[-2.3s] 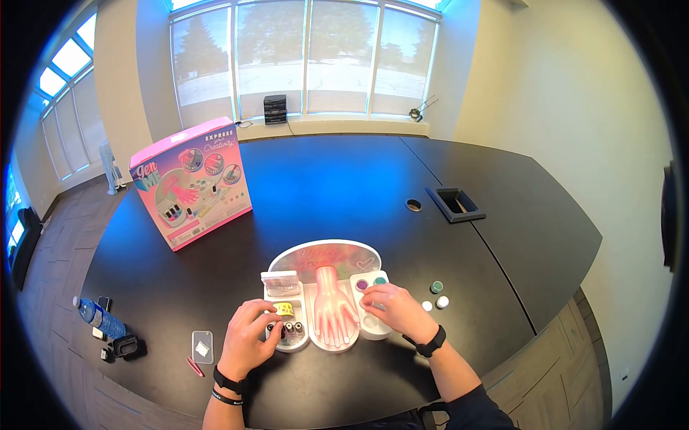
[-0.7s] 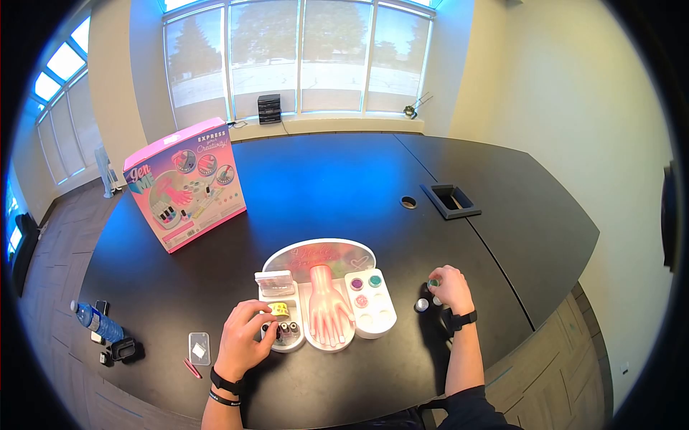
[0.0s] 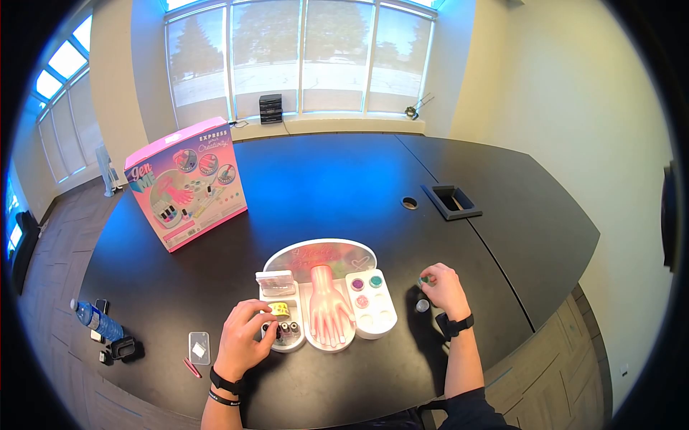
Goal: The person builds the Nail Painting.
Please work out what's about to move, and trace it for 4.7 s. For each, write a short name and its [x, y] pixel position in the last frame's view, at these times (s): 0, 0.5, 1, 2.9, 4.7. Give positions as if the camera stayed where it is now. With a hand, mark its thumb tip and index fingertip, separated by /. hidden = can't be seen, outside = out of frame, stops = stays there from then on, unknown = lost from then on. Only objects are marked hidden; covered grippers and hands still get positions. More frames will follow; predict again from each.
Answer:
green glitter jar: [426, 281] [402, 287] [386, 295] [380, 297] [380, 297]
silver glitter jar: [422, 306] hidden hidden [419, 302] [367, 318]
right hand: [423, 282]/[422, 274] [400, 287]/[401, 281] [386, 298]/[387, 288] [419, 305]/[419, 292] [369, 322]/[368, 316]

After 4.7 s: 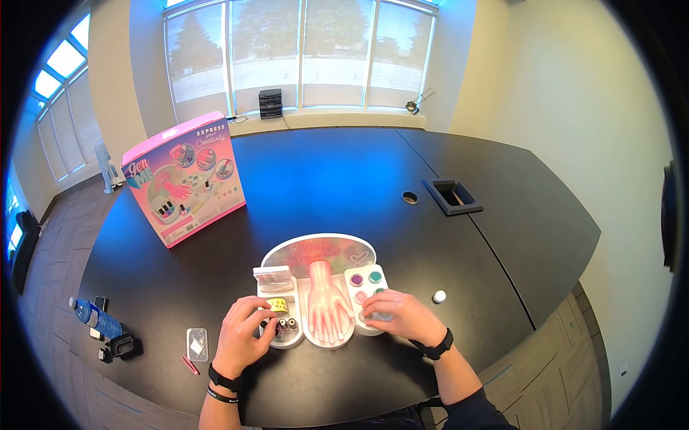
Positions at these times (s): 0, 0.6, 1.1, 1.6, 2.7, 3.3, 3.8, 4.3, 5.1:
white glitter jar: [439, 297] [439, 297] hidden hidden [433, 293] [412, 293] [395, 302] [388, 308] [386, 310]
right hand: [368, 319]/[367, 313] [367, 320]/[366, 314] [399, 294]/[401, 287] [435, 293]/[435, 279] [431, 297]/[431, 285] [412, 299]/[407, 287] [393, 308]/[394, 295] [383, 316]/[391, 300] [384, 315]/[390, 302]

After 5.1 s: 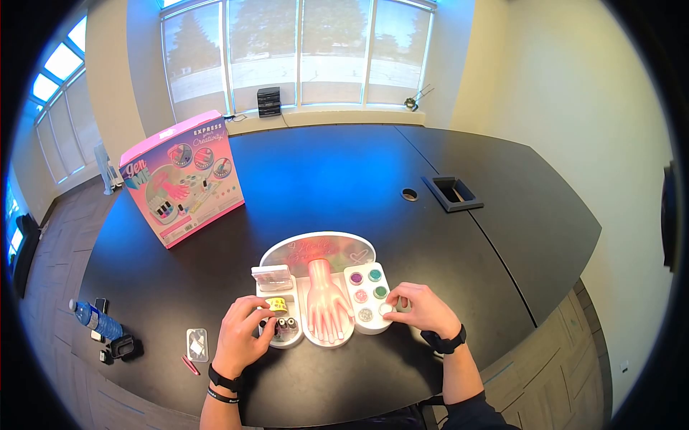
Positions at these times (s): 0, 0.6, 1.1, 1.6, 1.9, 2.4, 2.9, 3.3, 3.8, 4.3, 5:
left hand: [272, 318]/[270, 313] [260, 312]/[257, 307] [249, 322]/[245, 294] [273, 346]/[258, 292] [272, 342]/[258, 293] [271, 336]/[258, 293] unknown
right hand: [384, 314]/[390, 300] [385, 316]/[388, 300] [389, 326]/[391, 288] [388, 324]/[386, 289] [388, 321]/[386, 285] [386, 318]/[386, 283] [384, 314]/[384, 281] [383, 313]/[383, 282] [384, 313]/[384, 281] [389, 312]/[388, 285] [396, 305]/[398, 286]

